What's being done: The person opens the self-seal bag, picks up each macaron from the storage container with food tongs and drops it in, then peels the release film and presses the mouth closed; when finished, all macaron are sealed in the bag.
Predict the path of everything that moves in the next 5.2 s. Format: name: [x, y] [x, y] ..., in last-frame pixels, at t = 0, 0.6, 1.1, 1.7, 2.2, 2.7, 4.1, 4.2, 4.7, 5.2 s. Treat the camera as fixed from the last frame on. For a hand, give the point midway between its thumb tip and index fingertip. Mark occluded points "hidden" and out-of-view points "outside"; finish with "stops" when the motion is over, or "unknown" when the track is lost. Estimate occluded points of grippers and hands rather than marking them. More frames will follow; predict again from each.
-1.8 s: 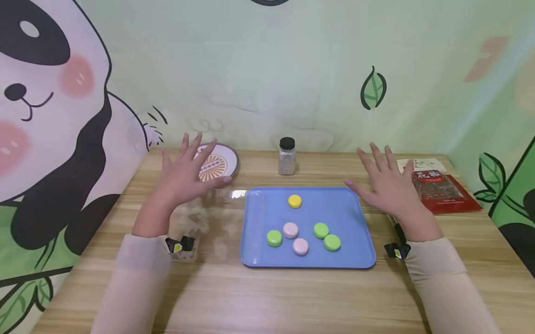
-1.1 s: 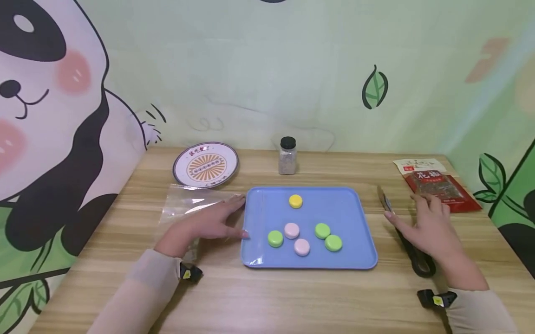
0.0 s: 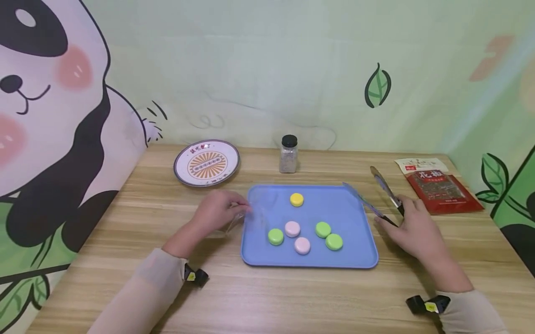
clear self-seal bag: [242, 215] [248, 207] [255, 206] [258, 210] [265, 209] [270, 213] [258, 214] [258, 214] [252, 208] [254, 211]
metal food tongs with black handle: [388, 206] [354, 203] [314, 205] [311, 203] [310, 201] [309, 201] [332, 203] [333, 203] [332, 198] [295, 208]
yellow macaron: [297, 199] [297, 199] [297, 199] [297, 199] [297, 199] [297, 199] [297, 199] [297, 199] [290, 192] [253, 205]
left hand: [248, 205] [248, 202] [252, 193] [253, 194] [267, 194] [269, 205] [254, 203] [253, 203] [251, 196] [257, 192]
right hand: [376, 205] [341, 203] [305, 204] [306, 204] [304, 205] [303, 206] [327, 208] [328, 206] [325, 205] [297, 210]

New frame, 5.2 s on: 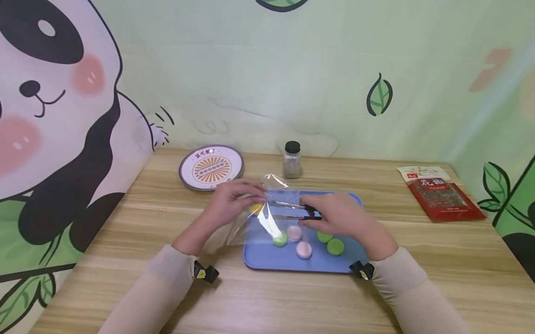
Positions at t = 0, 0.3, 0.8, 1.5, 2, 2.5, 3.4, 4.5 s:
metal food tongs with black handle: [297, 212] [307, 209] [281, 209] [287, 202] [333, 200] [340, 224] [316, 236] [328, 221]
yellow macaron: [256, 209] [271, 207] [240, 201] [238, 214] hidden hidden hidden hidden
green macaron: [280, 238] [280, 238] [280, 238] [280, 238] [280, 238] [280, 238] [282, 237] [290, 219]
left hand: [260, 195] [253, 189] [265, 198] [250, 187] [241, 189] [240, 185] [244, 187] [245, 188]
right hand: [299, 214] [305, 212] [284, 213] [287, 202] [328, 206] [332, 222] [317, 237] [326, 225]

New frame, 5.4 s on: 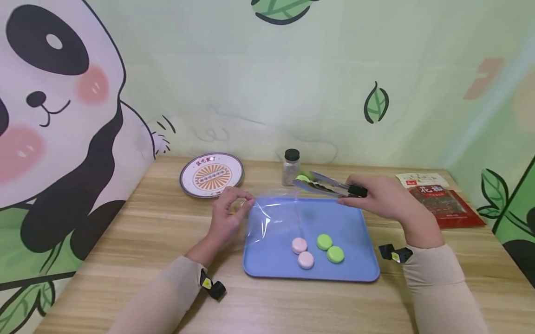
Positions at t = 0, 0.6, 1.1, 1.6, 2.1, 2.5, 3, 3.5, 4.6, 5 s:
metal food tongs with black handle: [339, 187] [330, 191] [320, 200] [292, 206] [320, 203] [347, 202] [362, 232] [357, 239] [360, 232] [360, 232]
green macaron: [304, 178] [295, 182] [286, 199] [257, 218] stops
right hand: [335, 197] [323, 199] [317, 208] [295, 212] [315, 207] [337, 201] [352, 228] [348, 233] [351, 229] [351, 229]

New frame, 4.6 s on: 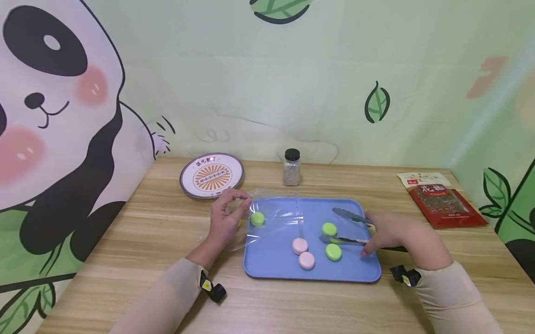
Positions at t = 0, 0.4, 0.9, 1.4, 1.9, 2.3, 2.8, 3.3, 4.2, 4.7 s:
metal food tongs with black handle: [361, 232] [361, 232] [361, 232] [359, 225] [335, 213] [331, 217] [309, 217] [284, 219] [350, 234] [334, 247]
green macaron: [257, 219] [257, 219] [257, 219] [257, 219] [257, 219] [258, 219] [257, 219] [242, 224] stops
green macaron: [329, 229] [329, 229] [330, 227] [325, 219] [298, 207] [293, 209] [273, 216] [254, 220] stops
right hand: [352, 229] [352, 230] [352, 234] [350, 231] [327, 216] [322, 218] [302, 217] [278, 214] [342, 238] [328, 247]

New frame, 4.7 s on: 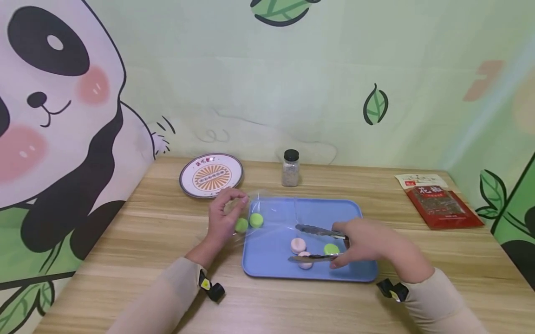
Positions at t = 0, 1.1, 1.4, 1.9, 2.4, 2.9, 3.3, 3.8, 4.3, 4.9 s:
metal food tongs with black handle: [332, 247] [334, 247] [327, 244] [345, 231] [340, 240] [349, 222] [334, 220] [300, 214] [300, 214] [297, 218]
pink macaron: [298, 245] [298, 245] [295, 240] [308, 232] [307, 236] [312, 216] [298, 216] [267, 213] [267, 212] [265, 217]
left hand: [245, 196] [245, 196] [245, 196] [246, 196] [246, 197] [254, 201] stops
right hand: [326, 247] [331, 249] [322, 246] [339, 238] [337, 241] [339, 225] [327, 226] [300, 219] stops

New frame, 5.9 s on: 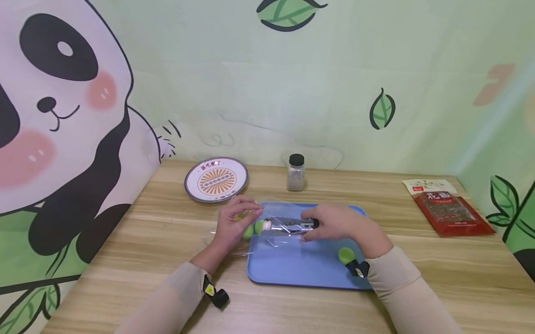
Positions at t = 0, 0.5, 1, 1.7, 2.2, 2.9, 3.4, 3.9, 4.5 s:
metal food tongs with black handle: [300, 225] [300, 227] [307, 222] [326, 221] [336, 224] [356, 233] [354, 231] stops
pink macaron: [321, 230] [321, 230] [321, 230] [321, 230] [321, 230] [321, 230] [321, 230] [321, 230] [325, 220]
right hand: [299, 229] [299, 231] [303, 229] [319, 228] [328, 230] [342, 227] stops

